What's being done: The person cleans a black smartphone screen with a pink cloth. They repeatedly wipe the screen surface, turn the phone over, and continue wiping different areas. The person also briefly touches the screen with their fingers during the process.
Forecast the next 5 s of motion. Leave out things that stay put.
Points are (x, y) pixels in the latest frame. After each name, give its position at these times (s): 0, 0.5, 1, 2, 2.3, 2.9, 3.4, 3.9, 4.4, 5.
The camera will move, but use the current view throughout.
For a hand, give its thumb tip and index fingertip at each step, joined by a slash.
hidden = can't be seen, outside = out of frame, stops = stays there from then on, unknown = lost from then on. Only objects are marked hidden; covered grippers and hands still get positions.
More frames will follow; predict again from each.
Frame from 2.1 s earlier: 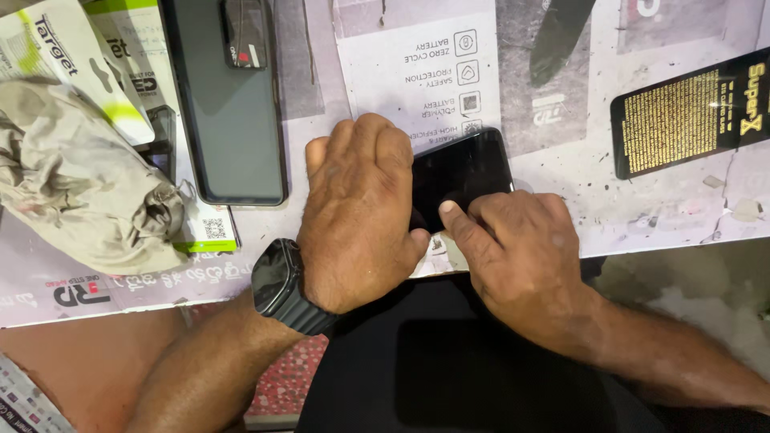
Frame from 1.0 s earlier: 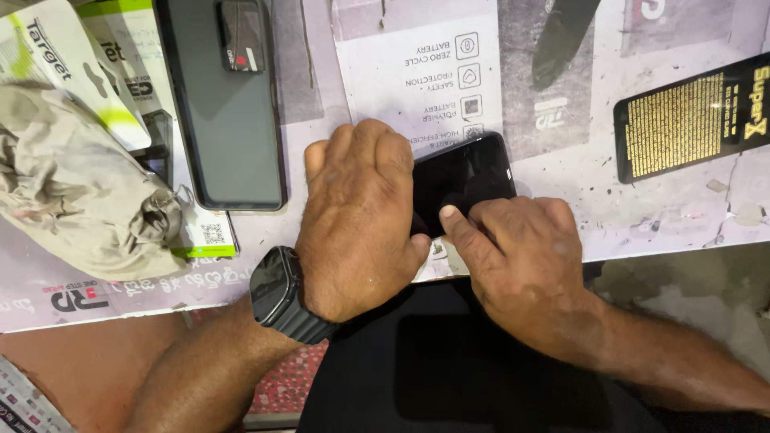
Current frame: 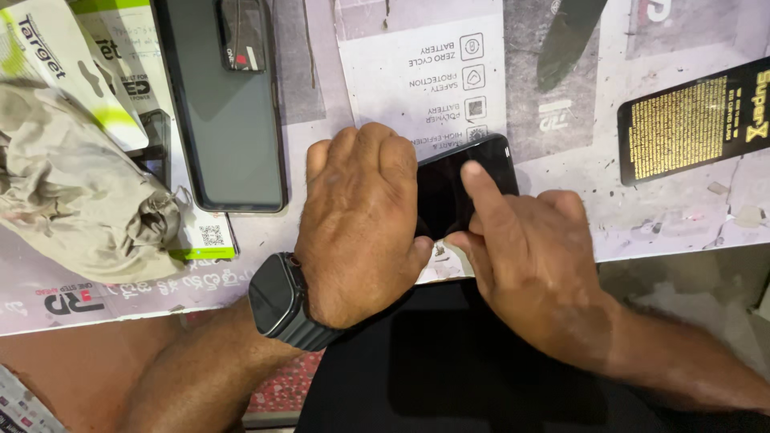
left hand: (421, 239)/(408, 173) (425, 237)/(412, 170) (426, 235)/(416, 172) (431, 235)/(417, 173) (428, 232)/(414, 173) (424, 220)/(413, 173) stops
right hand: (447, 239)/(469, 171) (450, 235)/(476, 197) (456, 239)/(501, 164) (462, 239)/(488, 180) (456, 231)/(494, 184) (473, 227)/(468, 204) (481, 227)/(463, 209) (478, 231)/(452, 206) (472, 232)/(443, 203) (469, 229)/(436, 198)

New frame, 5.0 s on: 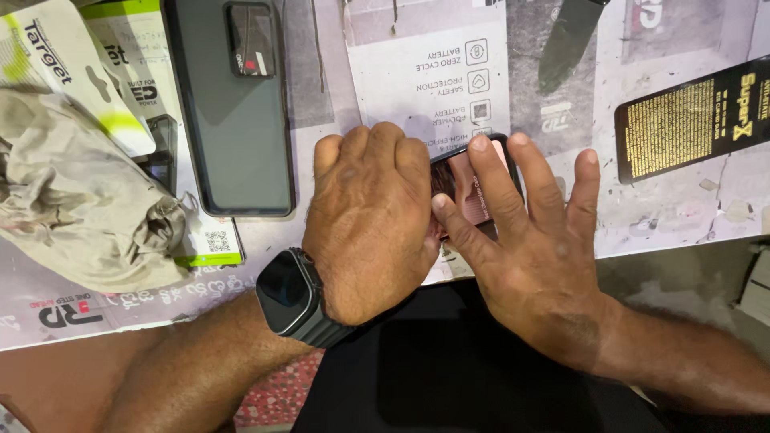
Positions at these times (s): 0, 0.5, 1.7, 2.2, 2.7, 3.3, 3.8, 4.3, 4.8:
black smartphone: (442, 195) (440, 195) (433, 197) (433, 199) (417, 204) (411, 210) (409, 210) (409, 211) (409, 228)
left hand: (427, 221)/(416, 175) (425, 224)/(416, 178) (423, 232)/(412, 178) (415, 250)/(404, 176) (377, 277)/(332, 191) (373, 282)/(335, 196) (375, 281)/(335, 195) (375, 276)/(333, 191) (375, 282)/(337, 203)
right hand: (472, 230)/(440, 199) (467, 233)/(435, 198) (458, 233)/(429, 194) (453, 234)/(428, 191) (434, 237)/(419, 188) (421, 231)/(413, 192) (417, 227)/(406, 187) (418, 274)/(394, 210) (390, 238)/(365, 167)

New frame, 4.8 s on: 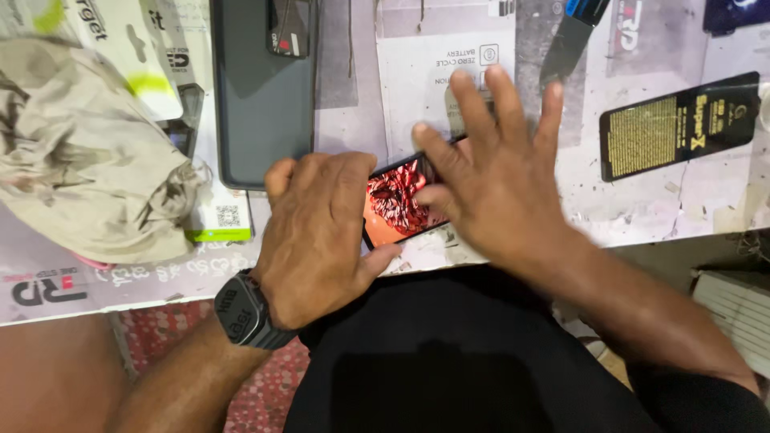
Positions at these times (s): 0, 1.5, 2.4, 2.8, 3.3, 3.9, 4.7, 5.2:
black smartphone: (436, 192) (430, 213) (440, 191) (442, 187) (436, 188) (438, 193) (444, 187) (441, 183)
left hand: (393, 251)/(373, 161) (396, 246)/(386, 218) (395, 254)/(371, 158) stops
right hand: (410, 208)/(404, 128) (458, 236)/(459, 166) (466, 241)/(494, 178) (437, 288)/(452, 198) (421, 275)/(433, 157) (408, 295)/(409, 182) (469, 306)/(484, 193) (443, 268)/(465, 156)

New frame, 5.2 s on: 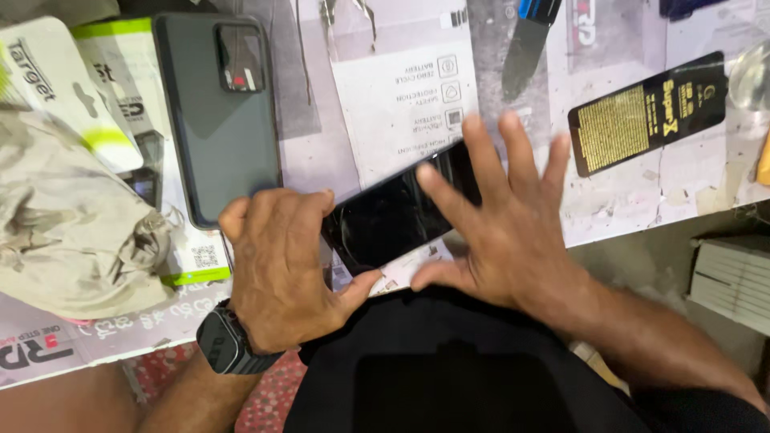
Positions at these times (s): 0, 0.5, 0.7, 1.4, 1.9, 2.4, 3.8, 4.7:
black smartphone: (407, 206) (415, 204) (418, 209) (462, 213) (440, 190) (423, 195) (421, 183) (424, 177)
left hand: (379, 272)/(326, 191) (380, 273)/(327, 190) (379, 278)/(331, 191) (391, 242)/(412, 178) (423, 257)/(380, 213) (408, 282)/(343, 229) (392, 265)/(345, 204) (392, 261)/(349, 202)
right hand: (421, 288)/(429, 173) (517, 225)/(520, 189) (504, 221)/(500, 174) (510, 270)/(510, 191) (449, 292)/(444, 257) (436, 290)/(409, 251) (416, 263)/(389, 213) (423, 248)/(383, 215)

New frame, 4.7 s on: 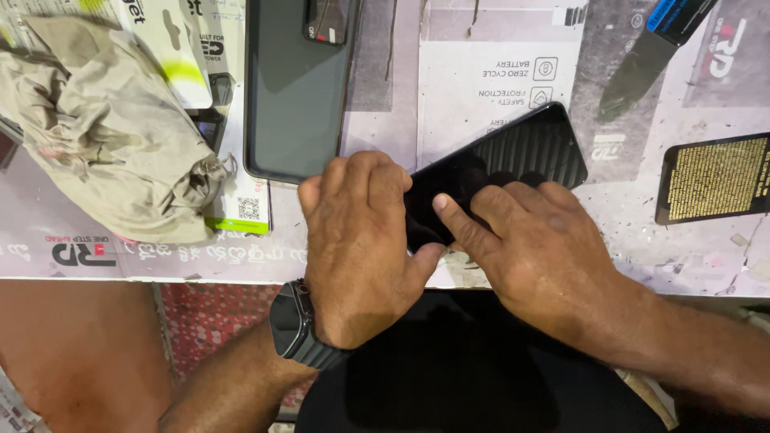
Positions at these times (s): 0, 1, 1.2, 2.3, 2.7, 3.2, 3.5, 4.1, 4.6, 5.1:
right hand: (469, 245)/(438, 201) (476, 247)/(438, 199) (479, 250)/(440, 201) (472, 249)/(455, 215) (472, 246)/(456, 213) (472, 245)/(455, 215) (481, 249)/(447, 209) (480, 250)/(439, 200) (489, 253)/(428, 192) (488, 246)/(428, 193)

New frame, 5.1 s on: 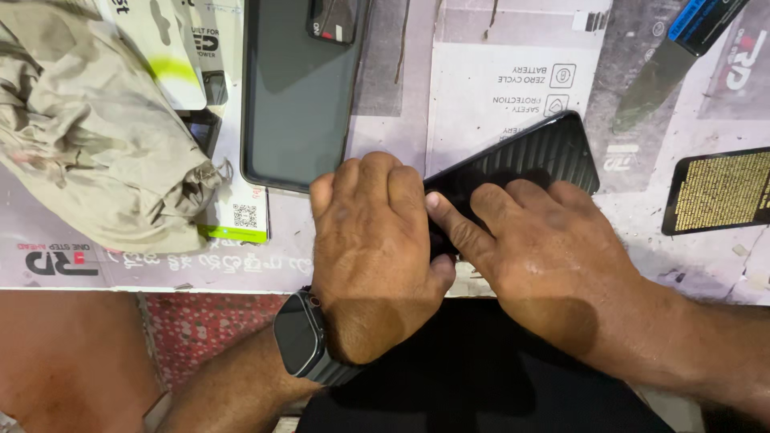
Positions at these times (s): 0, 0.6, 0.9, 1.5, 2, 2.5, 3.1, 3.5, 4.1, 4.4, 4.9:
black smartphone: (503, 182) (504, 181) (505, 179) (503, 182) (494, 183) (488, 181) (492, 187) (488, 189) (499, 188) stops
left hand: (442, 258)/(417, 189) (440, 254)/(416, 188) (439, 252)/(418, 190) (440, 261)/(418, 160) (439, 259)/(400, 144) (436, 258)/(388, 161) (434, 266)/(374, 182) stops
right hand: (495, 250)/(434, 195) (498, 260)/(436, 207) (490, 251)/(434, 197) (484, 245)/(434, 190) (463, 258)/(439, 168) (465, 282)/(427, 163) (468, 315)/(426, 194) (466, 315)/(419, 193) (470, 323)/(435, 182) (469, 312)/(422, 192) (463, 319)/(417, 198)

